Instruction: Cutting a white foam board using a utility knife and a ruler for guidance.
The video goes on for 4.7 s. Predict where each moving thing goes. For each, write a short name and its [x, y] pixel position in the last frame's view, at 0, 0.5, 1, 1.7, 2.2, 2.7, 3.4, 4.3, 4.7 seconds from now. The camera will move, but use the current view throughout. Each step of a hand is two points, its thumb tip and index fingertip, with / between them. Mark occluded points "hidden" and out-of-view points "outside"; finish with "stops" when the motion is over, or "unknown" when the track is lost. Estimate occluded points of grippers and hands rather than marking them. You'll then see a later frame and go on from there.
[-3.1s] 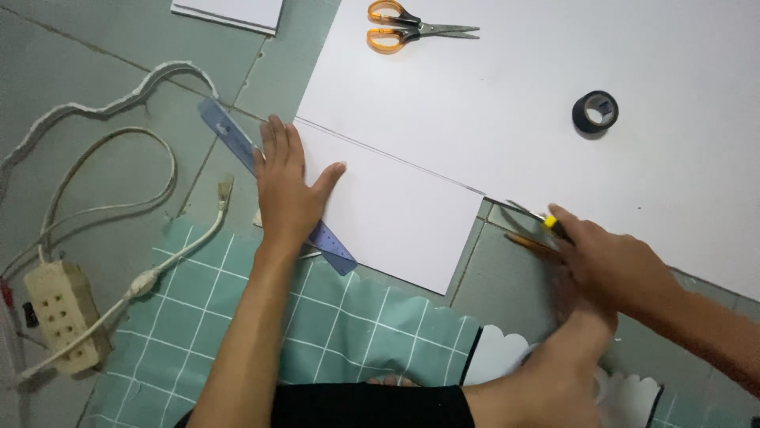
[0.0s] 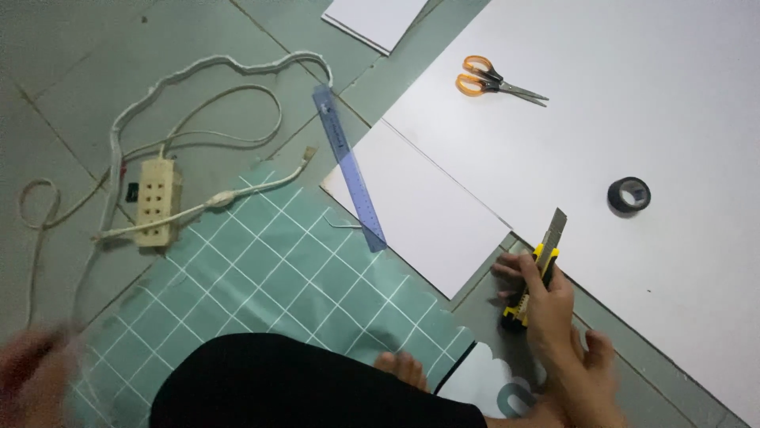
yellow and black utility knife: [538, 269] [526, 273] [531, 267] [538, 279] [543, 281] [540, 284] [510, 281] [532, 280] [545, 275]
large white foam board: [564, 172] [564, 172] [573, 177] [569, 173] [566, 170] [570, 174] [585, 188] [587, 169] [582, 160]
translucent blue ruler: [349, 169] [349, 169] [346, 163] [377, 108] [384, 72] [391, 79] [293, 222] stops
left hand: [71, 361]/[73, 332] [382, 167]/[361, 149] [401, 119]/[369, 116] [414, 100]/[401, 81] [406, 92]/[393, 61] [420, 70]/[409, 51] [384, 149]/[362, 137] [367, 106]/[366, 108] [360, 108]/[359, 89]
right hand: [527, 256]/[516, 255] [516, 260]/[506, 262] [495, 262]/[516, 256] [497, 261]/[525, 267] [508, 259]/[527, 266] [516, 265]/[530, 268] [502, 256]/[499, 264] [529, 262]/[533, 250] [546, 256]/[551, 249]

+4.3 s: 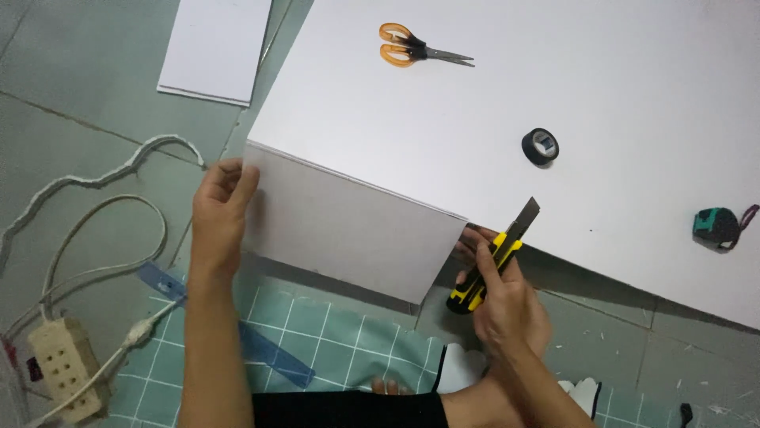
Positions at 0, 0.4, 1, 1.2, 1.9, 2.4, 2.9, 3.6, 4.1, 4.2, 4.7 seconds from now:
yellow and black utility knife: [493, 259] [502, 253] [516, 253] [518, 251] [469, 242] [471, 209] [462, 201] [464, 188] [459, 186] [460, 185] [465, 183]
large white foam board: [499, 143] [492, 138] [502, 142] [496, 145] [525, 154] [521, 153] [526, 153] [524, 147] [525, 148] [527, 147] [537, 146]
left hand: [256, 166]/[257, 165] [250, 175]/[239, 152] [290, 234]/[233, 239] [312, 250]/[315, 245] [377, 259]/[399, 273] [374, 266]/[403, 275] [378, 267]/[406, 281] [380, 265]/[407, 269] [385, 257]/[412, 276] stops
right hand: [484, 245]/[482, 229] [497, 236]/[498, 225] [510, 237]/[514, 224] [514, 234]/[516, 222] [443, 253]/[464, 231] [436, 259]/[445, 239] [443, 262]/[450, 247] [449, 264]/[455, 250] [455, 267]/[459, 255] stops

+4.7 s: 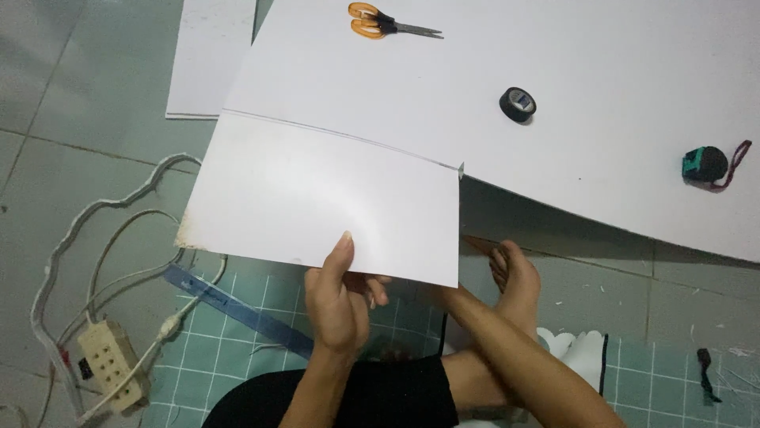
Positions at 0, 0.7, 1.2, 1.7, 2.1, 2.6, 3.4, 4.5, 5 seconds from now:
yellow and black utility knife: [461, 172] [470, 167] [455, 218] [479, 235] [474, 182] [465, 210] [456, 216] [432, 220] [302, 165]
large white foam board: [475, 109] [474, 107] [468, 116] [463, 95] [454, 96] [451, 100] [449, 103] [452, 118] [446, 120]
left hand: [342, 240]/[376, 256] [345, 246]/[381, 261] [347, 245]/[378, 260] [333, 229]/[366, 256] [284, 233]/[296, 238] [220, 240]/[197, 237] [257, 198]/[220, 188] [267, 188]/[240, 173] [299, 204]/[252, 179]
right hand: [464, 261]/[468, 251] [429, 247]/[437, 238] [432, 233]/[437, 223] [465, 221]/[458, 220] [453, 154]/[460, 155] [450, 183]/[456, 186] [439, 193]/[443, 189] [399, 190]/[397, 200] [293, 173]/[304, 166]

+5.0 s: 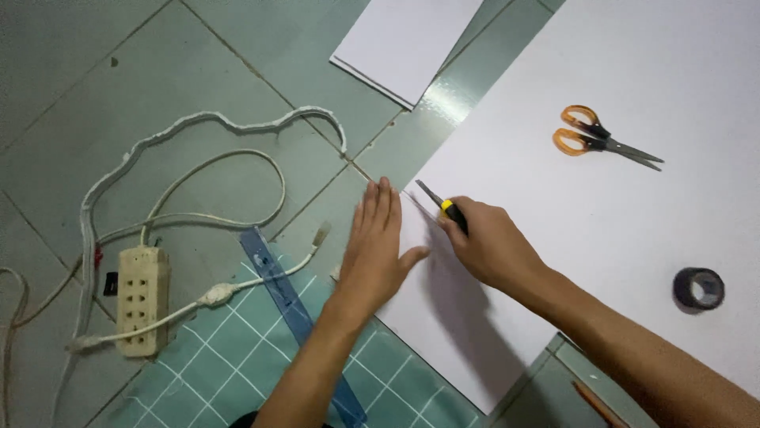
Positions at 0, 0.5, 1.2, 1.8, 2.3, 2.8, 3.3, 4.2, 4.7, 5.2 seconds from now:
yellow and black utility knife: [454, 213] [451, 209] [442, 212] [432, 210] [431, 211] [434, 212] [439, 216] [446, 220] [451, 224] [454, 227]
right hand: [444, 220]/[450, 210] [449, 219]/[447, 200] [444, 221]/[440, 198] [443, 226]/[436, 200] [443, 224]/[438, 197] [447, 223]/[439, 196] [453, 226]/[443, 198] [460, 230]/[450, 208] [465, 236]/[455, 213] [470, 239]/[458, 215]

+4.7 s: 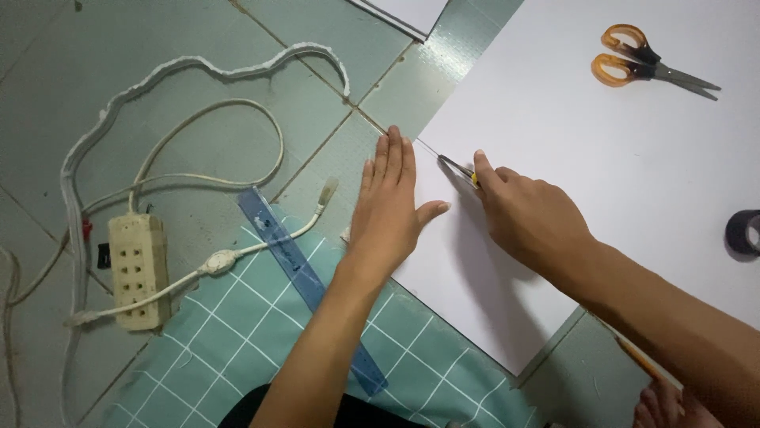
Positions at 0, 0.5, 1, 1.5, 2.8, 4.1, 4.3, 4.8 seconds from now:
yellow and black utility knife: [475, 180] [479, 182] [485, 188] [489, 192] [504, 202] [525, 217] stops
right hand: [492, 191]/[479, 167] [497, 194]/[482, 169] [504, 201]/[489, 174] [503, 203]/[494, 183] [520, 218]/[504, 188] [541, 231]/[523, 199] [541, 232]/[527, 202] [545, 236]/[528, 205]

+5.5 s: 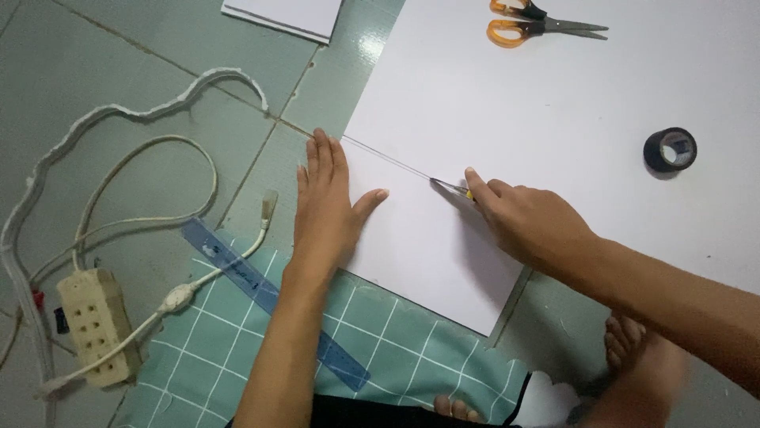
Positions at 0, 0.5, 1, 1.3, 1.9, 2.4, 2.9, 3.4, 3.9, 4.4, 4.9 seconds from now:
yellow and black utility knife: [470, 195] [476, 198] [479, 199] [481, 199] [487, 202] [487, 204] [489, 205] [499, 209] [501, 210] [509, 216] [515, 219]
right hand: [488, 204]/[467, 177] [496, 209]/[471, 182] [500, 209]/[476, 183] [503, 211]/[478, 185] [508, 215]/[482, 186] [512, 215]/[485, 184] [518, 216]/[488, 187] [524, 225]/[495, 191] [525, 226]/[497, 192] [530, 229]/[507, 199] [538, 234]/[512, 207]

